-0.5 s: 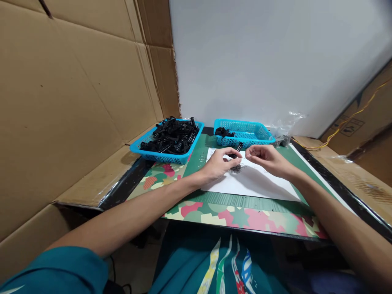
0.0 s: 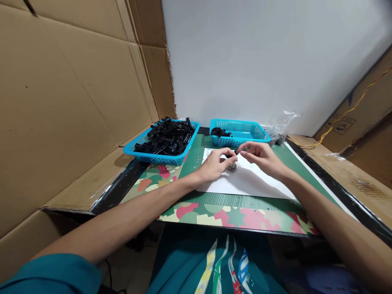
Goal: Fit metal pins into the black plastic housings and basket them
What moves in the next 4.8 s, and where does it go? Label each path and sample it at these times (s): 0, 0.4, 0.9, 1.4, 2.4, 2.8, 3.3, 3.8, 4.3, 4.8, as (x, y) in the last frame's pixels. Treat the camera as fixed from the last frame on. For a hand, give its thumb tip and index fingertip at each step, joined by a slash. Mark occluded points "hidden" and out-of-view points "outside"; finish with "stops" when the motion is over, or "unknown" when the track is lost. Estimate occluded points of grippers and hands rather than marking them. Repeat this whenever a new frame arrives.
black plastic housing: (236, 153) (235, 156) (237, 146) (239, 146) (236, 157) (240, 155) (241, 165) (242, 172) (238, 172) (238, 171)
left hand: (241, 157)/(238, 162) (240, 161)/(237, 164) (236, 155)/(238, 158) (237, 156)/(237, 141) (241, 153)/(239, 162) (240, 154)/(239, 159) (238, 166)/(238, 163) (237, 175)/(239, 176) (238, 175)/(237, 179) (239, 175)/(234, 182)
right hand: (240, 153)/(239, 156) (239, 158)/(240, 162) (240, 156)/(242, 160) (244, 156)/(241, 159) (239, 157)/(239, 159) (241, 156)/(241, 160) (255, 144)/(245, 158) (241, 161)/(241, 164) (236, 161)/(242, 170) (235, 164)/(247, 173)

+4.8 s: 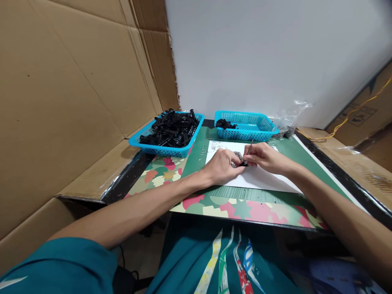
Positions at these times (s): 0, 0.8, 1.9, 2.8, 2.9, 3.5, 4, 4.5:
black plastic housing: (243, 163) (246, 163) (226, 122) hidden hidden hidden hidden hidden
black plastic housing: hidden hidden hidden hidden (177, 107) (243, 154) (244, 163) (245, 161)
left hand: (244, 167)/(238, 174) (242, 165)/(240, 168) (225, 117)/(226, 118) (177, 114)/(179, 112) (177, 109)/(178, 106) (244, 152)/(244, 152) (242, 164)/(248, 160) (246, 158)/(247, 158)
right hand: (241, 156)/(252, 165) (247, 143)/(248, 155) (249, 146)/(245, 152) (253, 142)/(249, 151) (253, 141)/(250, 149) (263, 131)/(266, 148) (257, 157)/(260, 158) (255, 149)/(259, 153)

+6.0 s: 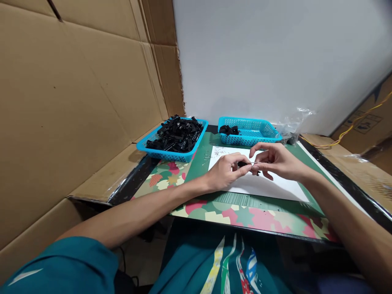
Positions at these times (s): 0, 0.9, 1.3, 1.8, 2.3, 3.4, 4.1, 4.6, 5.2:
left hand: (254, 167)/(254, 172) (247, 168)/(251, 162) (248, 173)/(251, 166) (249, 173)/(250, 167) (249, 176)/(251, 168) (249, 174)/(250, 168) (249, 173)/(251, 167) (249, 174)/(252, 169) (248, 170)/(248, 175)
right hand: (252, 166)/(252, 159) (254, 162)/(263, 165) (256, 167)/(260, 170) (257, 166)/(260, 170) (256, 167)/(261, 171) (258, 145)/(253, 157) (249, 152)/(256, 165) (248, 154)/(258, 167) (247, 153)/(257, 168)

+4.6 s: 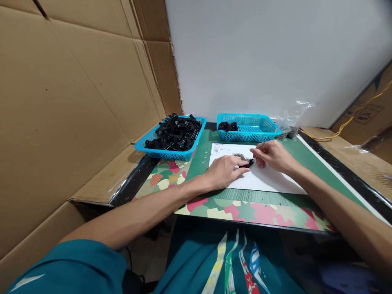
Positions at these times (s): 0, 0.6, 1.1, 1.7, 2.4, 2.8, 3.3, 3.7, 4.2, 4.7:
black plastic housing: (247, 163) (246, 161) (234, 142) (236, 142) (238, 143) (243, 150) (241, 146) (242, 142) (242, 146) (243, 147)
left hand: (249, 170)/(252, 165) (248, 165)/(248, 170) (239, 146)/(242, 143) (238, 149)/(242, 149) (241, 151)/(243, 151) (248, 159)/(248, 159) (246, 154)/(246, 154) (242, 152)/(243, 148) (244, 155)/(245, 146) (246, 156)/(245, 147)
right hand: (247, 150)/(258, 162) (247, 149)/(257, 163) (248, 153)/(254, 162) (247, 164)/(249, 167) (249, 161)/(252, 164) (245, 157)/(249, 161) (246, 153)/(247, 157) (254, 152)/(251, 155) (252, 155)/(248, 159) (252, 156)/(249, 161)

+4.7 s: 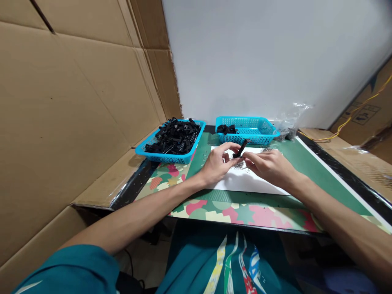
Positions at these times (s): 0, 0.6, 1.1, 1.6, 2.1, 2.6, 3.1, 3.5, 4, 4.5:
black plastic housing: (241, 149) (242, 150) (243, 149) (245, 156) (247, 161) (252, 172) (246, 171) (246, 170) (250, 164) (244, 151)
thin metal rod tool: hidden hidden hidden hidden hidden hidden (252, 153) (252, 153) (262, 146) (265, 143)
left hand: (244, 158)/(243, 150) (243, 159)/(244, 151) (246, 157)/(248, 156) (245, 154)/(245, 157) (243, 165)/(242, 161) (243, 175)/(247, 173) (242, 174)/(244, 176) (243, 174)/(243, 178) (243, 168)/(243, 165) (236, 155)/(237, 150)
right hand: (250, 158)/(247, 163) (248, 159)/(245, 161) (246, 157)/(241, 158) (246, 156)/(245, 159) (246, 162)/(247, 164) (249, 148)/(250, 161) (241, 159)/(247, 169) (241, 161)/(247, 170) (256, 138)/(261, 156) (260, 135)/(259, 148)

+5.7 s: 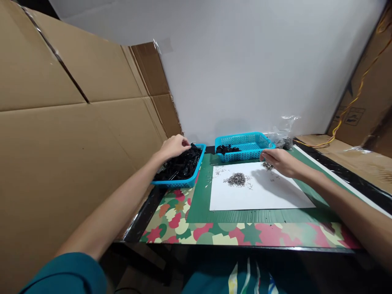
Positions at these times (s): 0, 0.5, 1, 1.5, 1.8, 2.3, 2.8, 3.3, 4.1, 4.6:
black plastic housing: hidden hidden (177, 138) (218, 153) (235, 184) (234, 175) (228, 171) (230, 172) stops
left hand: (191, 147)/(191, 147) (187, 151)/(184, 150) (178, 140)/(179, 138) (219, 135)/(215, 144) (249, 167)/(245, 170) (252, 174)/(247, 182) (247, 171)/(245, 178) (249, 173)/(248, 179) (247, 169)/(240, 185) (247, 172)/(245, 176)
right hand: (261, 154)/(262, 162) (266, 165)/(270, 169) (271, 177)/(272, 179) (264, 168)/(269, 168) (256, 163)/(259, 165) (245, 169)/(249, 172) (246, 175)/(241, 170) (246, 175)/(243, 173) (248, 175)/(243, 177) (250, 171)/(248, 176)

